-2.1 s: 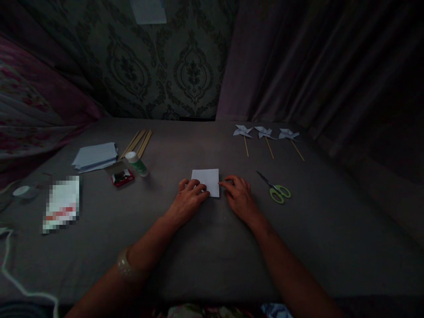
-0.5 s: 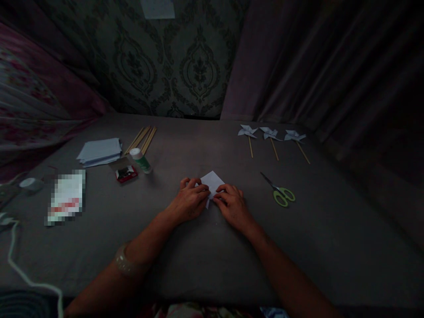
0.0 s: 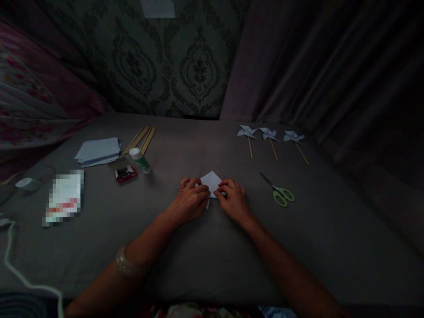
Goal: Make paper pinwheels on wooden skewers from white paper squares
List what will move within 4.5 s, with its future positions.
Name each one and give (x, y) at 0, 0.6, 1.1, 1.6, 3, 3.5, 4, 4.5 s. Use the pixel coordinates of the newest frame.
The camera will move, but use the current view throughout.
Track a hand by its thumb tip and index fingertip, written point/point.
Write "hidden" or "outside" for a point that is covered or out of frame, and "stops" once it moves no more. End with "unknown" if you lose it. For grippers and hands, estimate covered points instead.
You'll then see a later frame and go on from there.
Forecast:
left hand: (208, 198)/(212, 197) (209, 197)/(211, 197) (208, 197)/(213, 194) (208, 198)/(214, 194) (208, 199)/(212, 197) (208, 199)/(213, 197) (208, 195)/(212, 195) (196, 183)/(199, 184)

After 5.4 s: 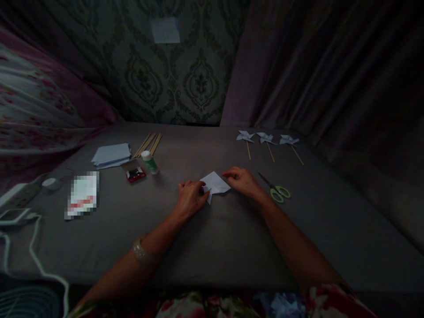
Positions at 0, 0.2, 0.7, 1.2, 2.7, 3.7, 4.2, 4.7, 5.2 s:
left hand: (208, 193)/(206, 187) (207, 193)/(206, 187) (201, 187)/(205, 183) (204, 178)/(208, 178) (209, 189)/(213, 189) (208, 191)/(212, 191) (209, 190)/(212, 192) (208, 191)/(212, 190) (209, 191)/(216, 188)
right hand: (229, 179)/(220, 178) (233, 180)/(231, 178) (231, 186)/(223, 181) (227, 189)/(220, 183) (214, 193)/(212, 194) (218, 187)/(217, 192) (217, 184)/(217, 188) stops

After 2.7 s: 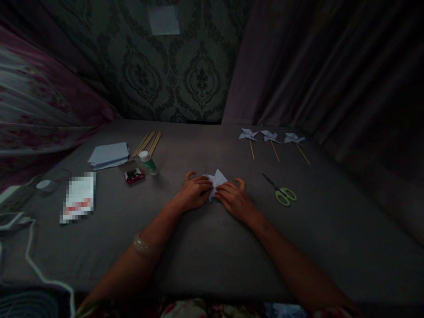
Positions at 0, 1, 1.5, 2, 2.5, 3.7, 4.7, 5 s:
right hand: (216, 196)/(214, 196) (220, 189)/(219, 193) (219, 185)/(219, 190) (220, 186)/(220, 189) (220, 187)/(220, 189) (220, 186)/(220, 189) (220, 189)/(214, 186) (220, 190)/(213, 187)

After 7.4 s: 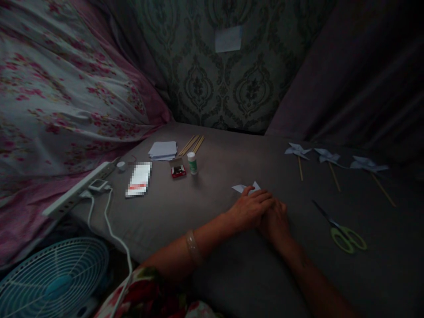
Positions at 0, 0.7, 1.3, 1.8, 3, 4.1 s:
left hand: (263, 211)/(275, 202) (248, 195)/(256, 187) (242, 188)/(247, 186) (245, 189)/(243, 190) (240, 178)/(244, 177) (244, 198)/(250, 197)
right hand: (258, 209)/(254, 204) (255, 202)/(250, 204) (263, 199)/(255, 195) (266, 191)/(265, 194) (258, 203)/(254, 195) (252, 202)/(252, 203)

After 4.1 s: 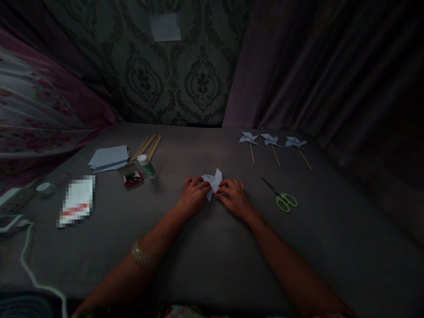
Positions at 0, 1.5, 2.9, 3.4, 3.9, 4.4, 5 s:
left hand: (207, 192)/(213, 190) (208, 193)/(215, 190) (208, 193)/(216, 190) (208, 193)/(216, 192) (208, 193)/(216, 191) (214, 191)/(227, 182) (207, 187)/(210, 187)
right hand: (215, 194)/(215, 195) (216, 185)/(217, 189) (216, 184)/(218, 189) (221, 190)/(215, 186) (218, 192)/(212, 187) (216, 188)/(213, 190) (215, 186)/(211, 190)

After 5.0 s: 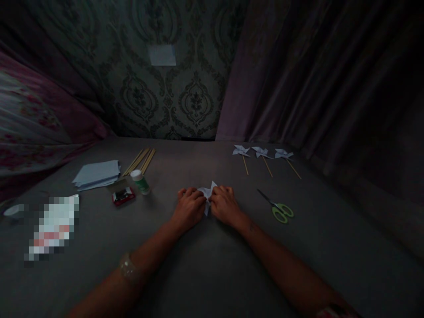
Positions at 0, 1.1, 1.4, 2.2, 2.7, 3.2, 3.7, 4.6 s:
white paper square folded into a pinwheel: (209, 196) (209, 201) (208, 201) (208, 200) (210, 211) stops
left hand: (204, 205)/(207, 205) (202, 205)/(204, 205) (202, 205)/(203, 204) (198, 203)/(198, 194) (200, 204)/(199, 214) (140, 213)/(142, 216) (121, 197)/(110, 195) (109, 205)/(117, 200)
right hand: (211, 203)/(208, 207) (215, 207)/(208, 205) (214, 207)/(207, 208) (227, 196)/(221, 187) (224, 197)/(218, 186) (227, 197)/(224, 187) (228, 196)/(226, 187) (227, 196)/(224, 190)

